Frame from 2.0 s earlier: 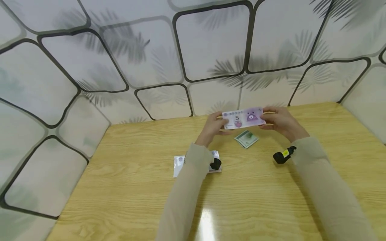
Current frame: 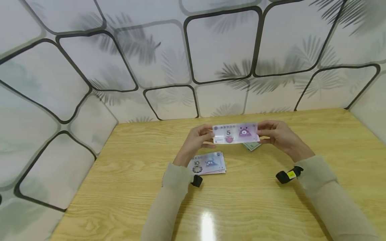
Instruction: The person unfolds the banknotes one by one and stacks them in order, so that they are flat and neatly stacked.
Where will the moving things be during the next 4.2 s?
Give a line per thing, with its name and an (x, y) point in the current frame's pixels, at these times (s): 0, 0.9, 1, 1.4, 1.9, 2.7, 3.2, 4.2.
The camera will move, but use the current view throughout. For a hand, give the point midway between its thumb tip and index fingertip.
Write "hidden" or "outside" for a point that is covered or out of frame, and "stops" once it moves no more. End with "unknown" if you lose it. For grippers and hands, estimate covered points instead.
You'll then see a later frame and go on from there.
purple 5 banknote: (236, 133) (226, 141) (226, 141) (221, 144) (213, 148) (207, 152) (203, 159) (202, 167)
left hand: (215, 131) (205, 140) (204, 140) (201, 144) (194, 146) (187, 147) (185, 152) (181, 160)
right hand: (256, 130) (246, 138) (245, 139) (242, 141) (233, 144) (225, 145) (221, 147) (217, 150)

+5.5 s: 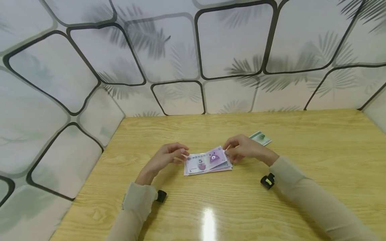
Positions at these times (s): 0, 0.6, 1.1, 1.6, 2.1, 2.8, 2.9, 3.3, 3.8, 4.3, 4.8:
purple 5 banknote: (206, 162) (218, 159) stops
green 2 banknote: (260, 139) (260, 139) (260, 139) (260, 139) (260, 139) (260, 139) (260, 140) (258, 140) (259, 138) (254, 138) (249, 136)
left hand: (186, 150) (209, 137) (226, 134) (237, 135) (245, 136) (251, 137) (251, 137) (249, 133) (249, 131) (238, 127) (231, 126)
right hand: (225, 152) (256, 133) (266, 129) (267, 129) (267, 131) (263, 133) (262, 132) (258, 132) (255, 135) (258, 136) (260, 136)

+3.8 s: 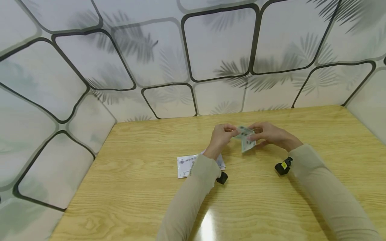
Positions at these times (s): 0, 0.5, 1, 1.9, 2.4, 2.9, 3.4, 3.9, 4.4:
green 2 banknote: (246, 138) (242, 137) (237, 136) (236, 134) (235, 135) (231, 137) (225, 137) (218, 139) (211, 141)
left hand: (239, 131) (229, 127) (222, 127) (217, 132) (215, 134) (212, 137) (206, 138) (199, 138) (191, 140)
right hand: (245, 134) (249, 135) (250, 135) (252, 128) (252, 127) (248, 129) (244, 131) (235, 133) (228, 135)

